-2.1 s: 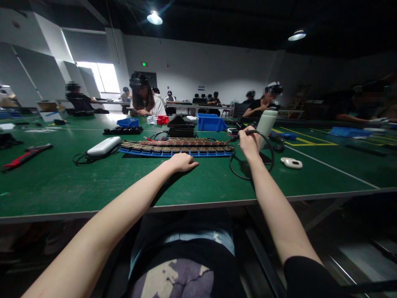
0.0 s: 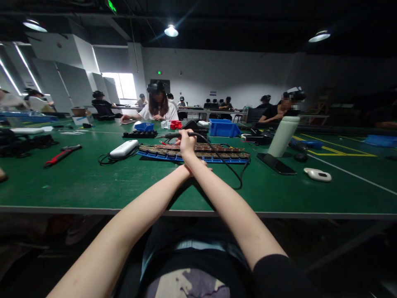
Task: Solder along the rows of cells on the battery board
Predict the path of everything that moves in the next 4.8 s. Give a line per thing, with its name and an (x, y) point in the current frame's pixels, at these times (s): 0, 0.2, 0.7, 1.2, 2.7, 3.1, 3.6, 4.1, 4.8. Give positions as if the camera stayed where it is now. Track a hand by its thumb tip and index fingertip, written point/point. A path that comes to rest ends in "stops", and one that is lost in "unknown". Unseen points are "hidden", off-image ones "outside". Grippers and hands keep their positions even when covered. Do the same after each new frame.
black corded soldering iron: (181, 136) (181, 143) (171, 142) stops
right hand: (182, 132)/(182, 135) (182, 138)/(183, 141) (168, 138)/(170, 140) (165, 141)/(167, 142) (165, 144)/(166, 144) stops

